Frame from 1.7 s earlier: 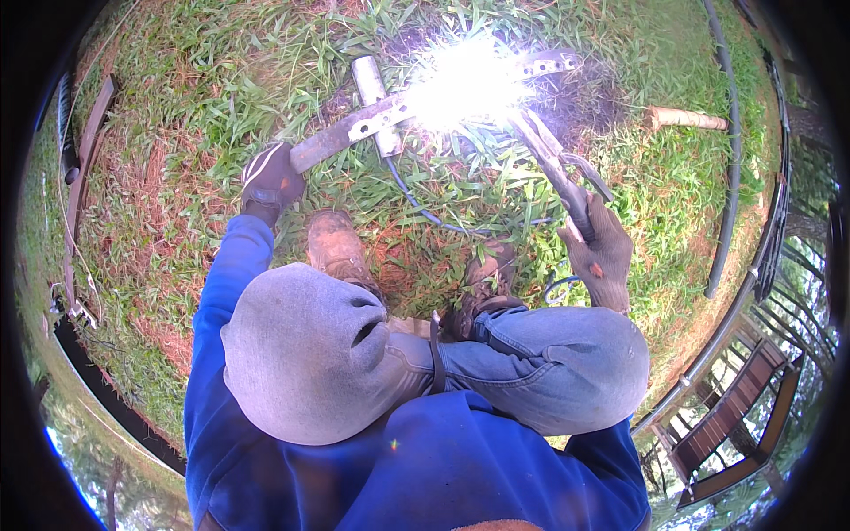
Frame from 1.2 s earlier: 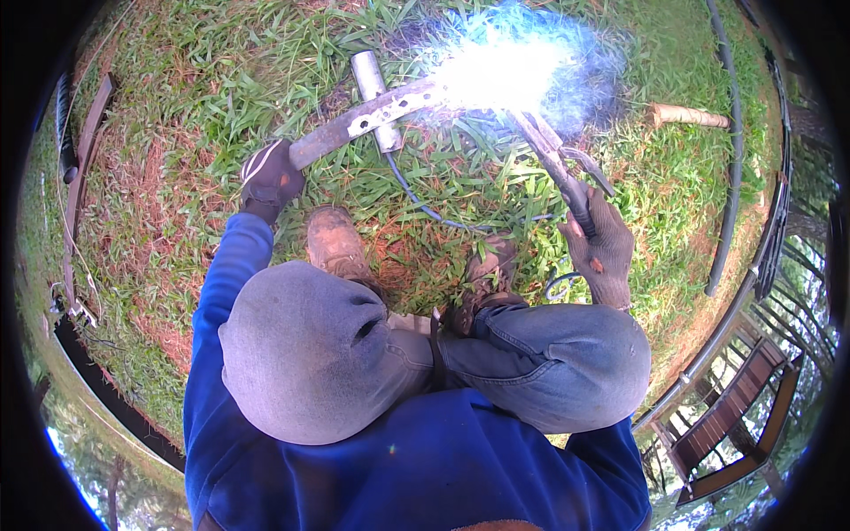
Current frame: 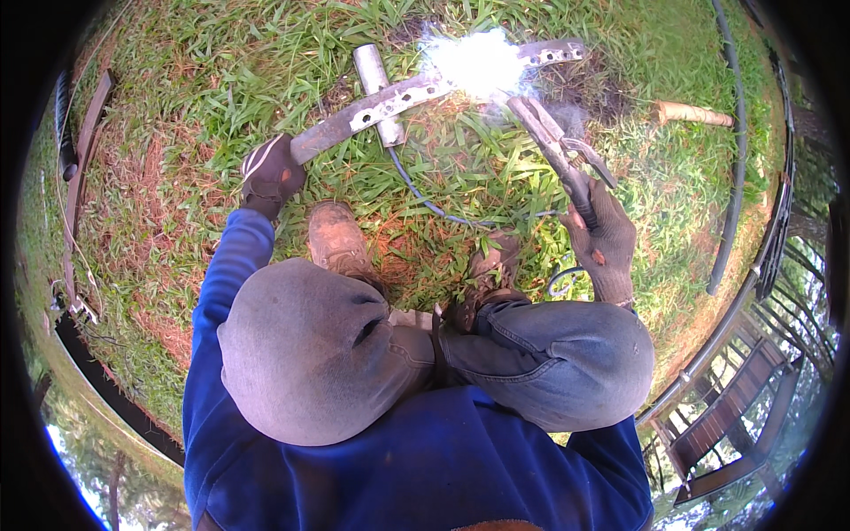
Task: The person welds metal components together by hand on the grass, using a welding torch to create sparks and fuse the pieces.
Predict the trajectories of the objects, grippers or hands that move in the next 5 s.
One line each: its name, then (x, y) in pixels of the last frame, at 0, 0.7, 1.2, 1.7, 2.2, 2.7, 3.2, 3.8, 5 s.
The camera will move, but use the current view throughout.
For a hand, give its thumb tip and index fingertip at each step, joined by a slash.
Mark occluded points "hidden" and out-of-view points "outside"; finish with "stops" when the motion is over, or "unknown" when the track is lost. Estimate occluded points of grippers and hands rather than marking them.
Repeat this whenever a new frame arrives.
curved perforated metal bar: (428, 86) (432, 80) (441, 87) (453, 70) (422, 73) (449, 86) (438, 90) (435, 99) (432, 100)
welding electrode holder: (558, 157) (581, 146) (621, 157) (676, 209) (660, 216) (660, 214) (652, 186) (567, 178) (562, 171)
left hand: (293, 160)/(290, 150) (290, 159)/(287, 149) (295, 152)/(294, 137) (274, 181)/(271, 175) (253, 223)/(250, 219) (266, 229)/(260, 221) (278, 175)/(276, 155) (279, 149)/(281, 138) (281, 147)/(283, 132)
right hand: (561, 213)/(588, 181) (576, 208)/(604, 177) (598, 213)/(622, 192) (649, 225)/(644, 220) (647, 225)/(645, 208) (644, 223)/(643, 208) (624, 247)/(646, 223) (579, 239)/(600, 194) (571, 236)/(590, 189)

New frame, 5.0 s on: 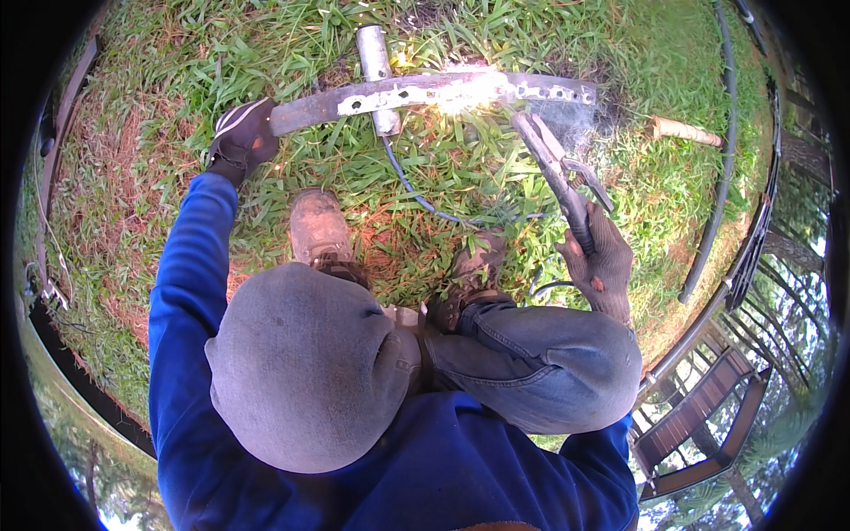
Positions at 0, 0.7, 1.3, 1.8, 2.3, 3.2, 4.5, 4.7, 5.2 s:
curved perforated metal bar: (430, 90) (430, 90) (431, 89) (429, 90) (433, 88) (433, 90) (442, 80) (446, 82) (467, 72)
welding electrode holder: (559, 178) (556, 176) (552, 171) (549, 170) (581, 172) (550, 172) (656, 185) (647, 176) (677, 239)
left hand: (266, 127)/(269, 111) (268, 127)/(270, 115) (267, 128)/(270, 115) (269, 128)/(270, 115) (269, 128)/(272, 113) (272, 124)/(270, 116) (268, 125)/(264, 122) (273, 128)/(272, 119) (274, 154)/(268, 142)
right hand: (562, 243)/(586, 199) (564, 237)/(584, 199) (560, 242)/(585, 196) (562, 238)/(583, 191) (573, 237)/(604, 202) (556, 236)/(581, 197) (607, 239)/(644, 223) (607, 233)/(638, 219) (637, 252)/(638, 239)

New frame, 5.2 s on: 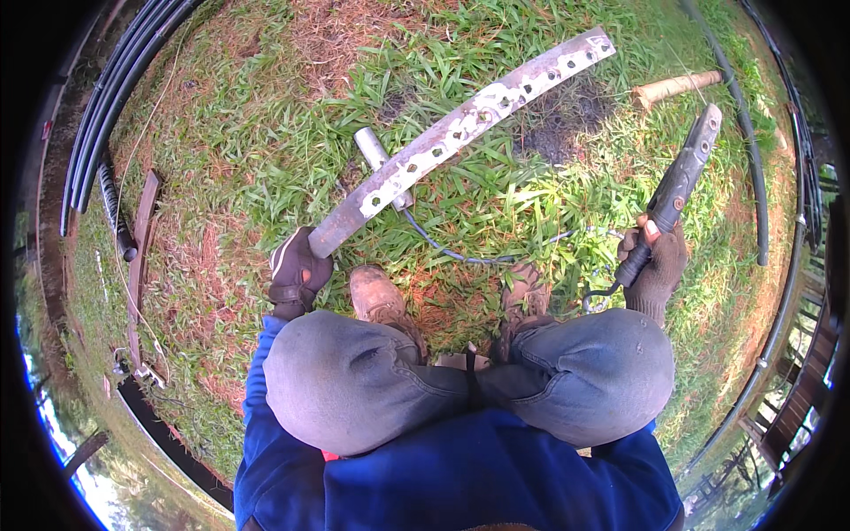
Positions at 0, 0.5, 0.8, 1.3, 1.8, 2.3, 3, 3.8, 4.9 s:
curved perforated metal bar: (450, 133) (449, 134) (439, 139) stops
welding electrode holder: (679, 186) (667, 191) (593, 167) (533, 189) (529, 184) (530, 182) (532, 182) stops
left hand: (324, 246)/(317, 238) (331, 247)/(325, 240) (321, 223)/(318, 211) (325, 215)/(322, 205) (326, 213)/(323, 204) (327, 214)/(325, 204) stops
right hand: (642, 220)/(643, 208) (643, 224)/(646, 204) (595, 236)/(614, 194) (560, 249)/(561, 197) (557, 243)/(559, 191) (558, 243)/(563, 190) (558, 243)/(564, 190) (561, 239)/(568, 190) (556, 235)/(563, 189)

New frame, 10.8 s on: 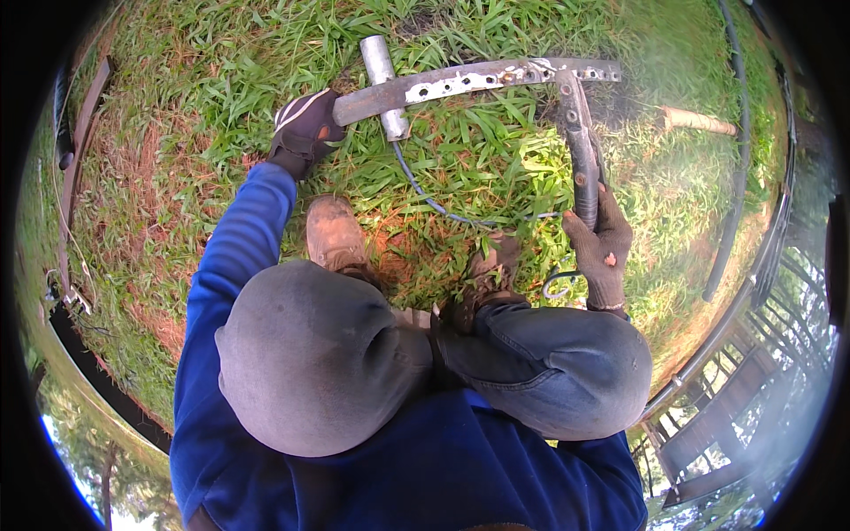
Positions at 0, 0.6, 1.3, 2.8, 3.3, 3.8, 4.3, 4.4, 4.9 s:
welding electrode holder: (582, 146) (520, 148) (519, 144) (515, 142) (512, 139) stops
right hand: (565, 213)/(591, 182) (533, 213)/(546, 173) (529, 208)/(542, 176) (527, 205)/(539, 174) (521, 201)/(536, 177) (522, 201)/(538, 175) (520, 197)/(534, 168) stops

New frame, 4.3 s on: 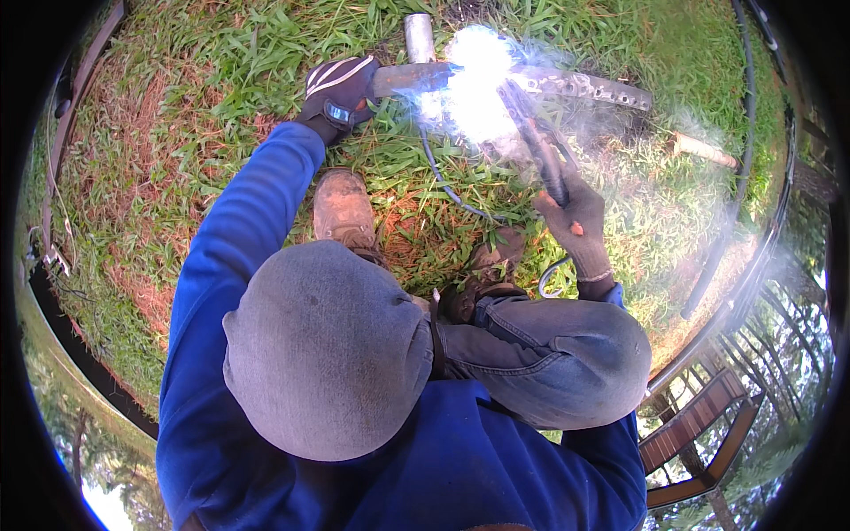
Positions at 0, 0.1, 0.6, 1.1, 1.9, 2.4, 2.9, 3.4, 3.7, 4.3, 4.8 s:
curved perforated metal bar: (514, 77) (515, 77) (510, 76) (515, 76) (524, 47) (498, 49) (501, 49) (501, 49) (501, 49) (487, 51) outside
welding electrode holder: (537, 138) (536, 139) (531, 137) (537, 137) (663, 159) (669, 260) (672, 256) (565, 342) hidden hidden hidden
left hand: (371, 94)/(372, 74) (373, 93)/(370, 73) (372, 91)/(371, 76) (368, 92)/(367, 73) (367, 97)/(360, 83) (359, 104)/(354, 74) (335, 86)/(336, 17) (432, 120)/(458, 90) (378, 181)/(393, 167) (326, 107)/(326, 84) outside
right hand: (536, 197)/(552, 171) (536, 197)/(553, 170) (533, 197)/(549, 172) (534, 192)/(549, 162) (609, 210)/(632, 199) (641, 279)/(651, 279) (642, 269)/(654, 277) (549, 338)/(547, 345) (537, 304)/(538, 312) (552, 276)/(557, 284) (556, 278)/(560, 287)

